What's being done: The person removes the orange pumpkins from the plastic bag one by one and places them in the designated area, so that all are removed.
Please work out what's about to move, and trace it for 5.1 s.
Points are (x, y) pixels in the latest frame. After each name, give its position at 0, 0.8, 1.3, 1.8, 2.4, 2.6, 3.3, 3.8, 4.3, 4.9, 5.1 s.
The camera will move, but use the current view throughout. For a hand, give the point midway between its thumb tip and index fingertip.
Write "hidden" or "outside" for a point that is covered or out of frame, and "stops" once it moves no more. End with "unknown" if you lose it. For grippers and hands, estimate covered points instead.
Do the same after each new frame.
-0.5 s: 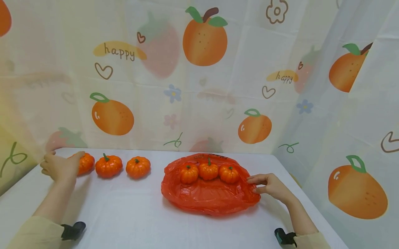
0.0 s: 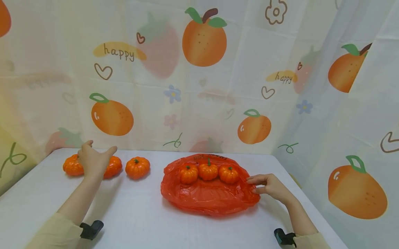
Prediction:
left hand: (100, 144) (155, 146) (182, 155) (195, 162) (192, 165) (192, 164) (191, 166) (192, 167) (189, 169) (186, 168) (185, 169)

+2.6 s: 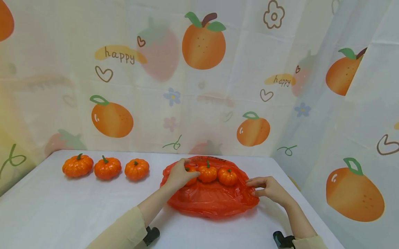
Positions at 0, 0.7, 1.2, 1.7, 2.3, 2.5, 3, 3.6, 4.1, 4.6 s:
left hand: (191, 166) (190, 168) (191, 169) (188, 171) stops

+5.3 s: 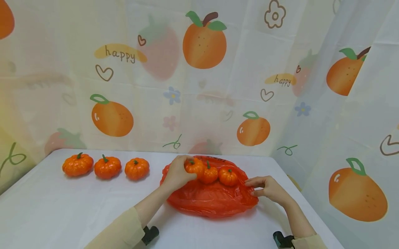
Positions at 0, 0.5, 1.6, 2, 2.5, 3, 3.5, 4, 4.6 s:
small orange pumpkin: (194, 169) (193, 161) (161, 159) (150, 161) (138, 168) (133, 177) (129, 183) (128, 188) (127, 189)
left hand: (191, 166) (191, 161) (159, 158) (148, 160) (136, 165) (129, 176) (125, 183) (123, 187) (122, 189)

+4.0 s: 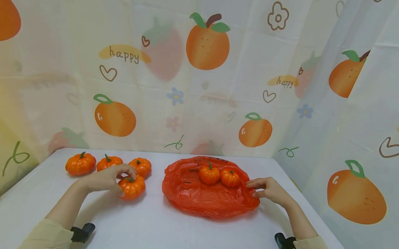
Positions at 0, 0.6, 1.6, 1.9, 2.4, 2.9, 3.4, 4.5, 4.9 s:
left hand: (126, 187) (125, 189) (128, 181) (136, 173) (152, 166) (175, 162) (193, 166) (203, 168) (203, 168)

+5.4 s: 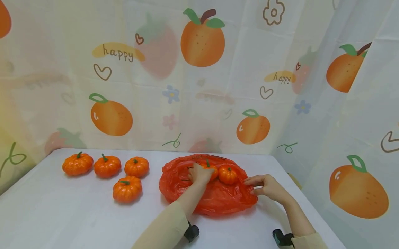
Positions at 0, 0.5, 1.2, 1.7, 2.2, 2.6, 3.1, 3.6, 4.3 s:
small orange pumpkin: (208, 172) (208, 171) (208, 171) (207, 172) (206, 173) (205, 171) (202, 166) (198, 162) (179, 156)
left hand: (202, 167) (203, 168) (201, 168) (201, 170) (199, 172) (198, 169) (195, 166) (191, 160) (173, 155)

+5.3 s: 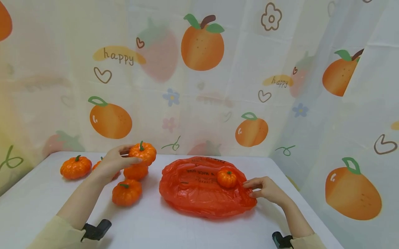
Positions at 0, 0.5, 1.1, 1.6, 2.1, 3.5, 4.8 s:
small orange pumpkin: (142, 154) (125, 157) (108, 168) (99, 177) (93, 185) (90, 191) (90, 192)
left hand: (137, 151) (120, 154) (102, 164) (91, 174) (86, 181) (83, 186) (78, 177)

